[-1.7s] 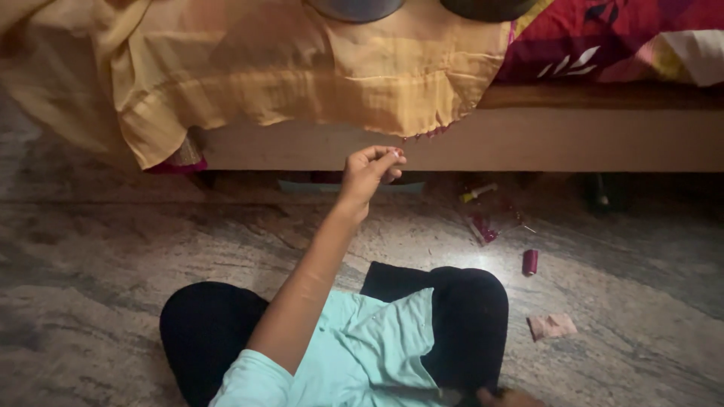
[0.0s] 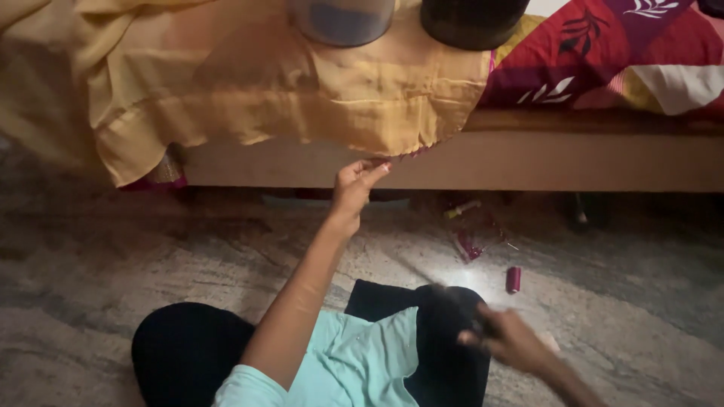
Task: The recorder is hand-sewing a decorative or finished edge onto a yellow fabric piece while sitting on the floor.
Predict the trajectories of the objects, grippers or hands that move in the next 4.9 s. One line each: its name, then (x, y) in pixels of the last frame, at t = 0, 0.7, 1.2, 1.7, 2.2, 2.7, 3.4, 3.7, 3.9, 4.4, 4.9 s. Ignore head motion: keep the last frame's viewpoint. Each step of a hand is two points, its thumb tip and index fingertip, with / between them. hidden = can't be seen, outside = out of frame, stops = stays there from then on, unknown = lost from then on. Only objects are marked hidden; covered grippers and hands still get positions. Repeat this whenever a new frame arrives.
sewing needle with magenta thread: hidden hidden hidden (412, 217) (432, 214) hidden hidden hidden hidden hidden hidden
left hand: (387, 167)/(383, 167) (389, 167)/(388, 167) (400, 186)/(397, 186) (409, 211)/(407, 212) (399, 205)/(399, 206) (367, 167)/(369, 154) (367, 164)/(371, 160) (369, 171)/(371, 162) stops

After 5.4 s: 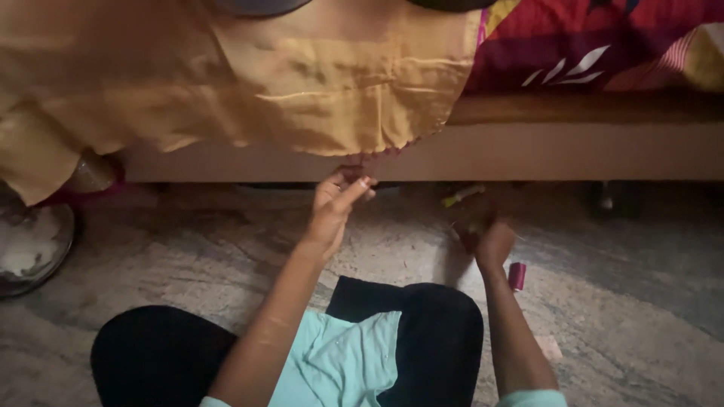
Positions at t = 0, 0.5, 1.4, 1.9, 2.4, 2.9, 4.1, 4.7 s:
sewing needle with magenta thread: hidden (422, 210) (395, 206) (398, 214) (393, 220) (388, 217) (384, 168) (388, 161)
left hand: (364, 183)/(367, 175) (409, 206)/(423, 211) (378, 203)/(383, 199) (379, 204)/(387, 186) (376, 208)/(384, 188) (380, 214)/(386, 192) (346, 165)/(351, 158) (341, 156)/(351, 151)
right hand: (485, 225)/(491, 222) (430, 219)/(430, 212) (417, 224)/(407, 213) (403, 226)/(400, 218) (398, 229)/(402, 239) (392, 225)/(391, 218) (399, 171)/(402, 163) (397, 162)/(399, 155)

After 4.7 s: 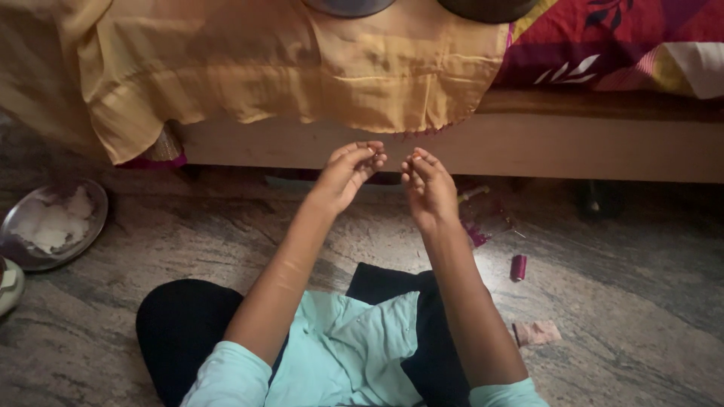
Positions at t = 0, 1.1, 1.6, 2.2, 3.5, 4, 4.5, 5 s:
sewing needle with magenta thread: (409, 156) (403, 150) (390, 154) (390, 152) (388, 150) (400, 154) (402, 149) (403, 161)
left hand: (369, 150)/(377, 147) (371, 133)/(365, 136) (371, 138)/(361, 146) (381, 138)/(380, 149) (383, 145)/(381, 152) (386, 146)/(386, 150) (383, 143)/(384, 150) (376, 168)/(375, 170)
right hand: (417, 156)/(418, 151) (404, 156)/(407, 149) (393, 157)/(396, 150) (393, 159)/(398, 152) (392, 156)/(394, 151) (405, 156)/(414, 148) (407, 152)/(409, 153) (423, 172)/(423, 175)

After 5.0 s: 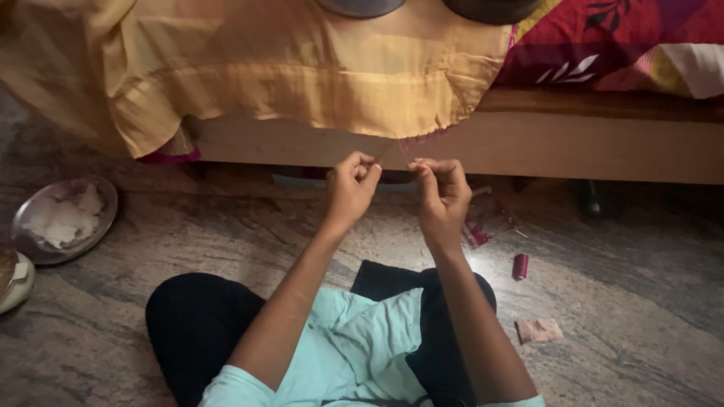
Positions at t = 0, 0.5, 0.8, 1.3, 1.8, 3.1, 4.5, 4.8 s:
sewing needle with magenta thread: (405, 156) (411, 178) (410, 181) (404, 180) (398, 143) (386, 200) (392, 150) (382, 148)
left hand: (378, 163)/(377, 165) (388, 144)/(395, 143) (387, 138)/(392, 136) (387, 138)/(390, 138) (394, 163)/(394, 159) (389, 152)/(390, 150) (381, 144)/(392, 164) (376, 143)/(389, 160)
right hand: (425, 167)/(425, 170) (424, 187)/(423, 191) (423, 196)/(422, 198) (414, 200)/(413, 200) (426, 160)/(420, 152) (390, 224)/(388, 218) (409, 157)/(408, 154) (396, 147)/(389, 146)

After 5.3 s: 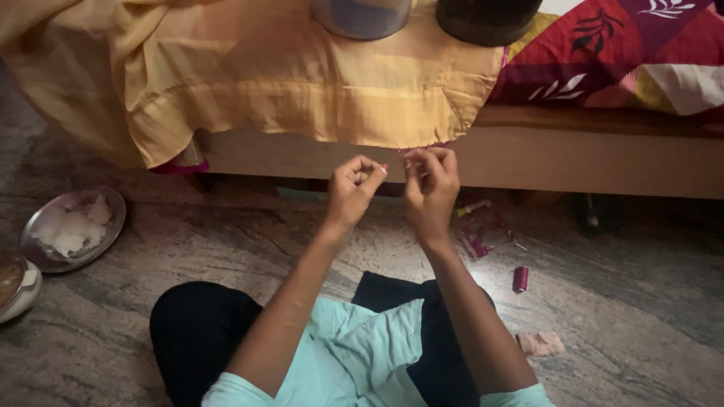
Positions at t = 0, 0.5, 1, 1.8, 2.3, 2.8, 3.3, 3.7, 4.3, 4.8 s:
sewing needle with magenta thread: (396, 165) (403, 156) (411, 146) (418, 143) (406, 157) (393, 163) (394, 170) (401, 164) (412, 155) (404, 149)
left hand: (383, 167)/(384, 174) (401, 136)/(404, 149) (407, 143)/(403, 149) (412, 140)/(415, 145) (398, 157)/(397, 151) (387, 165)/(385, 169) (386, 165)/(385, 174) (393, 136)/(399, 164) (406, 158)/(407, 152) (403, 147)/(401, 147)
right hand: (408, 161)/(408, 156) (406, 175)/(400, 161) (412, 163)/(410, 152) (418, 140)/(428, 133) (413, 160)/(414, 156) (420, 160)/(415, 162) (415, 166)/(414, 167) (404, 179)/(398, 165) (417, 151)/(414, 151) (406, 155)/(410, 148)

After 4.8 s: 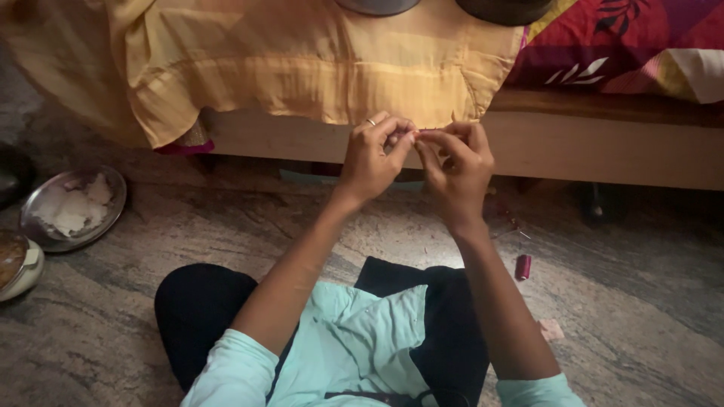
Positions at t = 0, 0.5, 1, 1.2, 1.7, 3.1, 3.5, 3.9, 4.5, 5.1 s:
black-handled scissors: (390, 399) (390, 399) (390, 399) (390, 399) (390, 399) (412, 405) (486, 240) (485, 202) (487, 198) (435, 318)
sewing needle with magenta thread: (415, 135) (413, 150) (406, 156) (413, 164) (417, 149) (396, 150) (397, 148) (401, 148) (400, 146) hidden
left hand: (414, 133)/(413, 133) (401, 153)/(400, 151) (400, 156)/(398, 158) (410, 162)/(409, 163) (414, 144)/(417, 151) (391, 152)/(394, 154) (391, 151)/(394, 151) (396, 151)/(399, 153) (397, 148)/(398, 150) (397, 141)/(395, 142)
right hand: (418, 140)/(422, 133) (426, 149)/(425, 148) (437, 149)/(430, 152) (437, 149)/(432, 151) (424, 150)/(423, 154) outside (485, 288)/(500, 289) (481, 254)/(500, 245) (486, 241)/(499, 232) (436, 353)/(443, 346)

